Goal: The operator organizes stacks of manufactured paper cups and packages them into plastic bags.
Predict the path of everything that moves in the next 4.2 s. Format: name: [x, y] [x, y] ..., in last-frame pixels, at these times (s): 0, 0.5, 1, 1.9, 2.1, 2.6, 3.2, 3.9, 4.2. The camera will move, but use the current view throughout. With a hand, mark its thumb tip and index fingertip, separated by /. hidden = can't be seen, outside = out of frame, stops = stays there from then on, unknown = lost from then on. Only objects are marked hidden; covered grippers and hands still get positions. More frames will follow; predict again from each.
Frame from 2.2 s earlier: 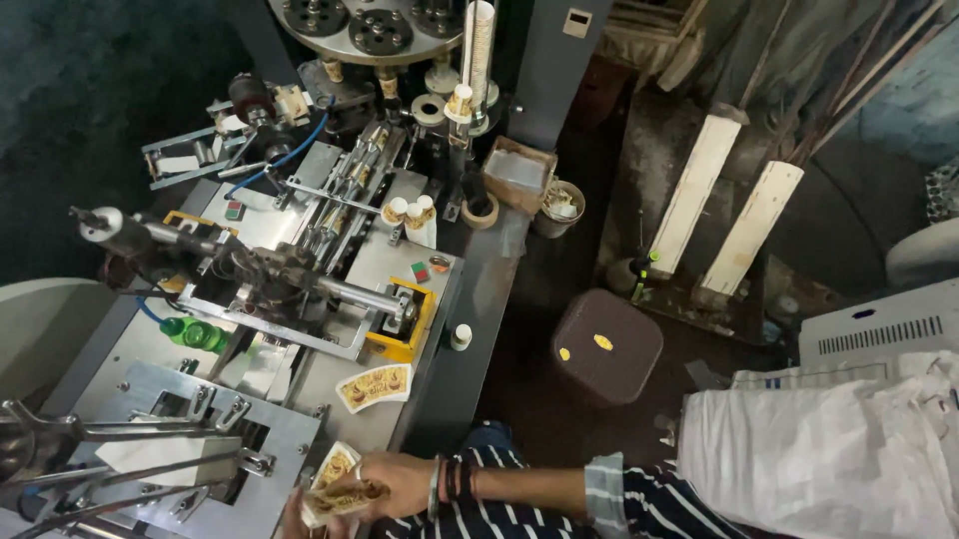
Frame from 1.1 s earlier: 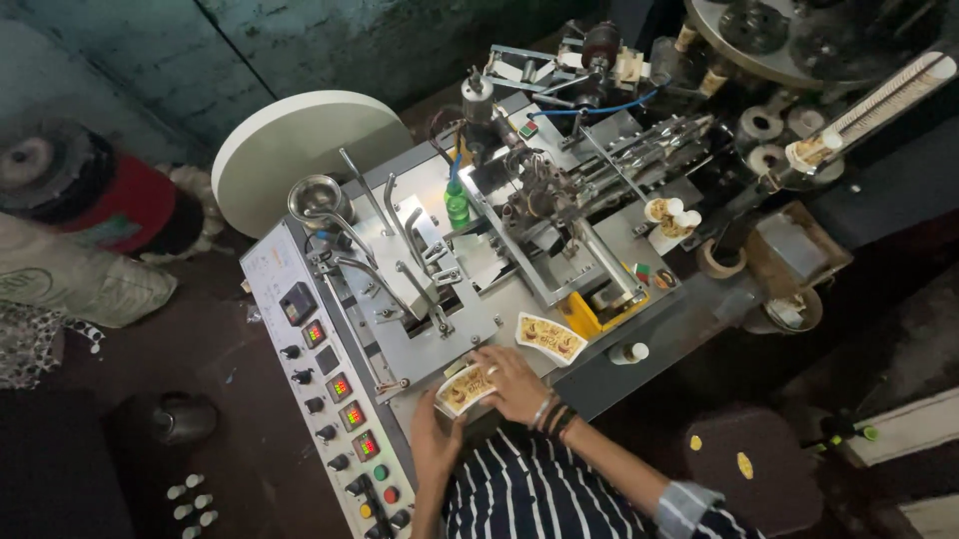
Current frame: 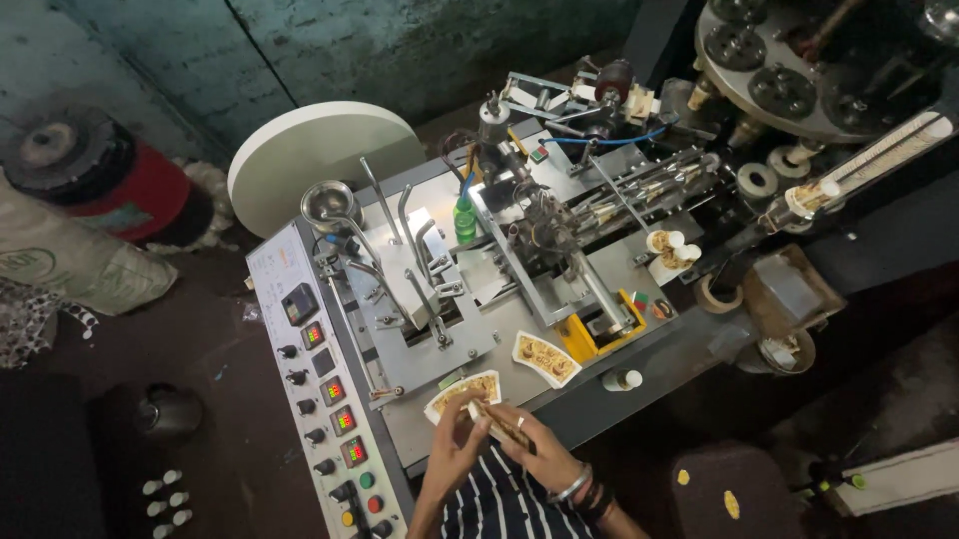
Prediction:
thick stack of printed paper cup blanks: [462, 392] [462, 392] [460, 412] [464, 405] [451, 403] [451, 403] [459, 408] [462, 403] [446, 405]
thin stack of printed paper cup blanks: [545, 359] [545, 359] [545, 359] [542, 364] [543, 364] [543, 364] [543, 364] [541, 367] [493, 414]
small bunch of printed paper cup blanks: [499, 424] [471, 441] hidden hidden hidden hidden hidden hidden hidden
small bunch of printed paper cup blanks: hidden hidden hidden [537, 364] [503, 424] [494, 436] hidden hidden hidden
left hand: [488, 424]/[479, 393] [470, 432]/[460, 412] [444, 441]/[426, 403] [466, 433]/[429, 396] [500, 437]/[471, 380] [500, 436]/[488, 412] [453, 439]/[427, 402] [456, 434]/[424, 398] [507, 433]/[474, 374]
right hand: [502, 446]/[494, 410] [487, 460]/[491, 439] [495, 415]/[475, 378] [532, 394]/[537, 362] [507, 448]/[499, 408] [506, 468]/[501, 428] [484, 417]/[473, 372] [543, 391]/[558, 364] [520, 448]/[514, 412]

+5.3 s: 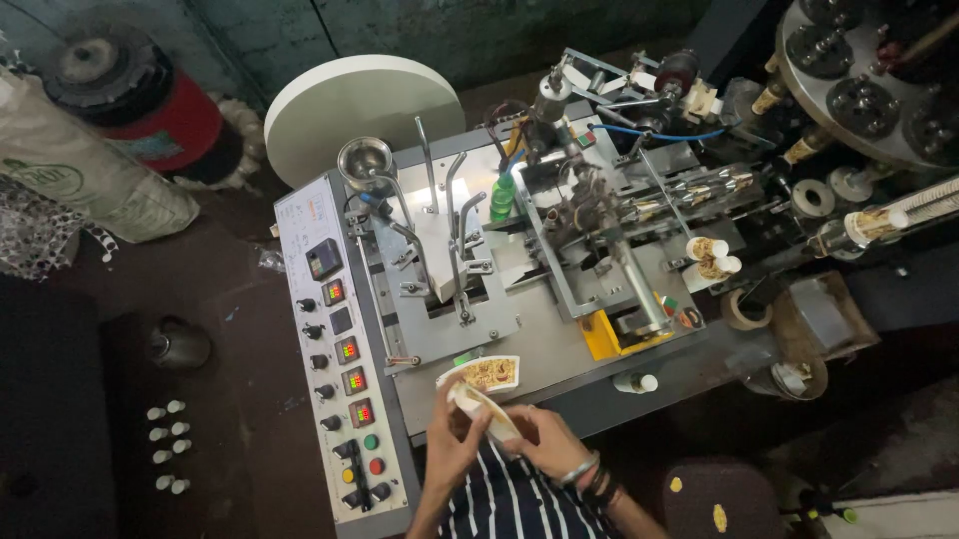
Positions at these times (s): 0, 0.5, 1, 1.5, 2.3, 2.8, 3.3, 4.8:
thick stack of printed paper cup blanks: [487, 373] [462, 373] [475, 367] [476, 384] [524, 384] [541, 365] [534, 364] [543, 394]
thin stack of printed paper cup blanks: [484, 410] [410, 412] [477, 407] hidden hidden hidden hidden hidden
left hand: [490, 413]/[466, 377] [397, 409]/[366, 395] [481, 402]/[469, 378] [466, 384]/[449, 361] [502, 411]/[500, 359] [543, 393]/[521, 344] [543, 383]/[518, 333] [559, 388]/[538, 353]
right hand: [503, 443]/[507, 414] [489, 392]/[485, 345] [497, 435]/[498, 414] [494, 393]/[496, 347] [541, 403]/[540, 354] [551, 401]/[586, 338] [536, 388]/[563, 326] [532, 425]/[532, 411]

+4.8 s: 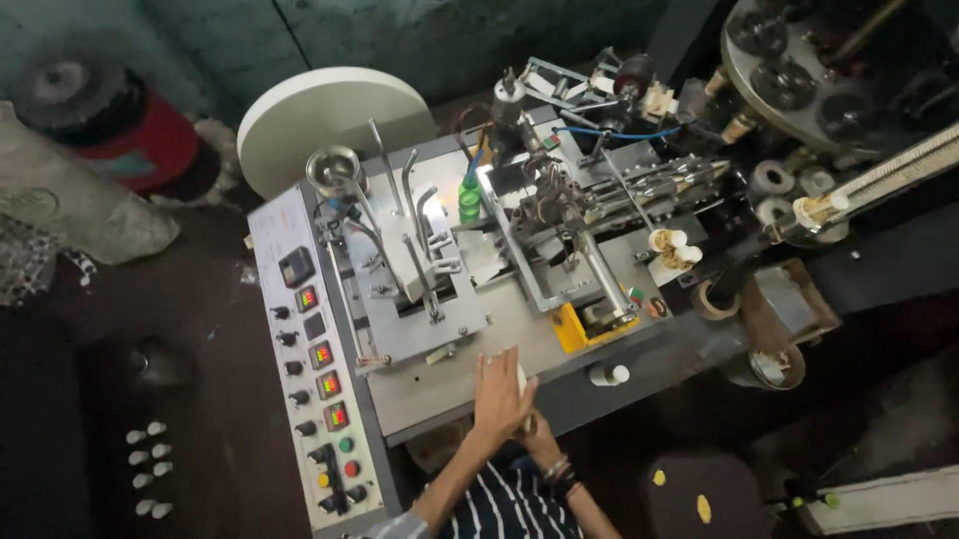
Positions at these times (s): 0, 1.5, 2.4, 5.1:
thick stack of printed paper cup blanks: [521, 388] [508, 373] [496, 276] [419, 227]
left hand: [535, 380]/[514, 347] [512, 402]/[488, 347] [426, 280]/[391, 245] [504, 257]/[475, 230]
right hand: [514, 419]/[515, 407] [510, 393]/[544, 339] [536, 296]/[507, 278] unknown

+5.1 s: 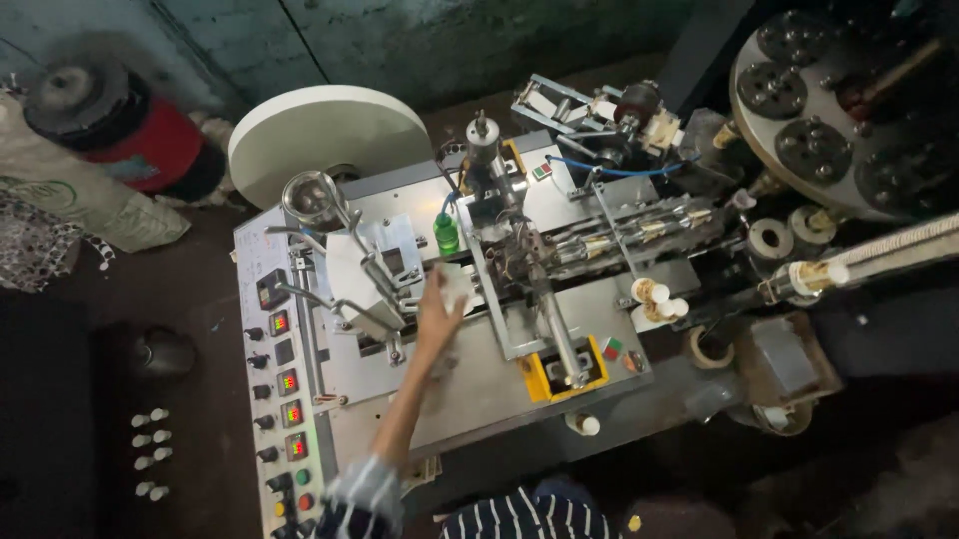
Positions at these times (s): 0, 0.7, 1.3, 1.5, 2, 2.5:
green bottle with blue nozzle: [445, 234] [454, 279] [471, 322] stops
left hand: [465, 297]/[436, 268] [471, 289]/[440, 266] [485, 325]/[459, 311] [488, 324]/[461, 310] [486, 325]/[459, 312] [492, 331]/[466, 317]

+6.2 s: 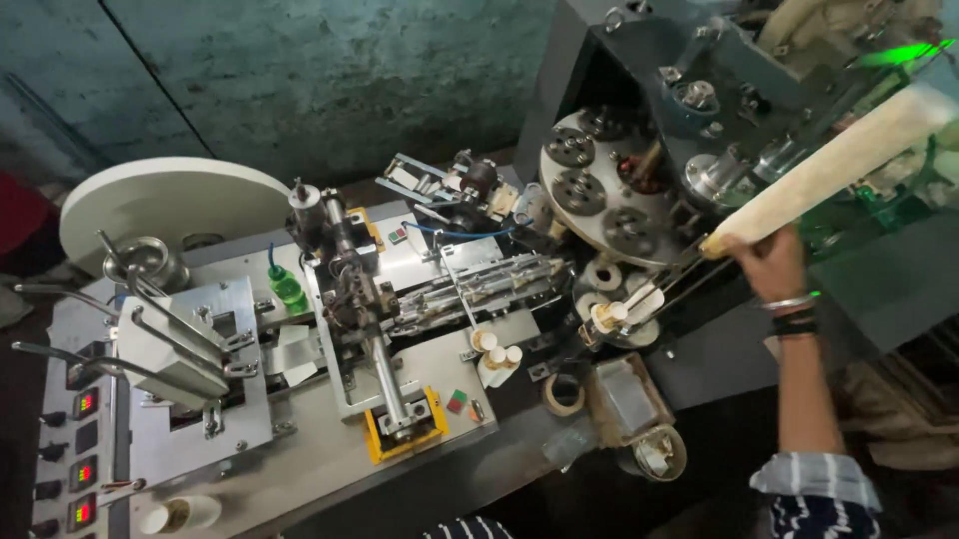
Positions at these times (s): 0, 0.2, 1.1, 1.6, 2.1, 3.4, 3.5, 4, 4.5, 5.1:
long stack of nested paper cups: [832, 169] [841, 158] [437, 500] [430, 520] [467, 496] [427, 535] [433, 535] outside [444, 515] [468, 500]
short stack of nested paper cups: [629, 311] [629, 311] [629, 311] [629, 311] [629, 311] [654, 306] [647, 308] [502, 388] [446, 429] [482, 439]
right hand: [725, 241]/[738, 221] [722, 242]/[745, 214] [494, 463]/[504, 396] [441, 456]/[428, 425] [484, 451]/[482, 405] [634, 318]/[669, 300] [627, 320]/[651, 301] [492, 430]/[488, 384] [443, 514]/[429, 461] [463, 533]/[454, 447]

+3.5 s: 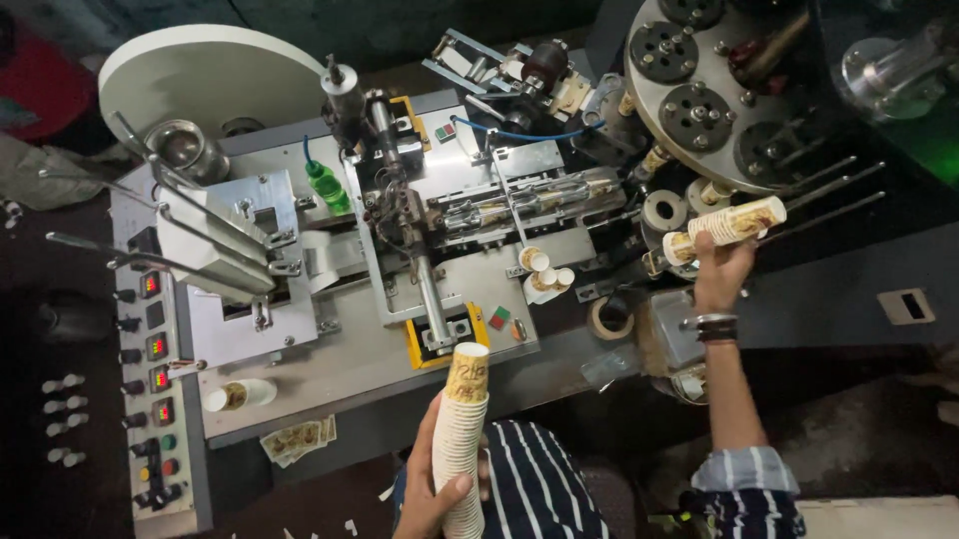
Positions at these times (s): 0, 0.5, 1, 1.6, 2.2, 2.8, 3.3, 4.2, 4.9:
long stack of nested paper cups: [460, 439] [479, 452] [472, 426] [498, 416] [460, 503] [463, 498] [472, 506] [489, 456] [465, 459]
short stack of nested paper cups: [736, 223] [550, 315] [482, 347] [521, 364] [542, 372] [563, 362] [578, 386] [498, 415] hidden
left hand: [466, 472]/[442, 394] [450, 453]/[488, 409] [458, 469]/[477, 439] [462, 462]/[501, 457] [437, 496]/[492, 448] [444, 493]/[498, 451] [463, 490]/[504, 458] [462, 522]/[499, 467] [440, 535]/[491, 482]
right hand: [706, 235]/[741, 214] [532, 356]/[533, 303] [471, 432]/[460, 373] [490, 450]/[488, 362] [503, 424]/[510, 360] [518, 423]/[522, 357] [512, 427]/[522, 363] [489, 521]/[463, 433] [596, 361]/[610, 328]

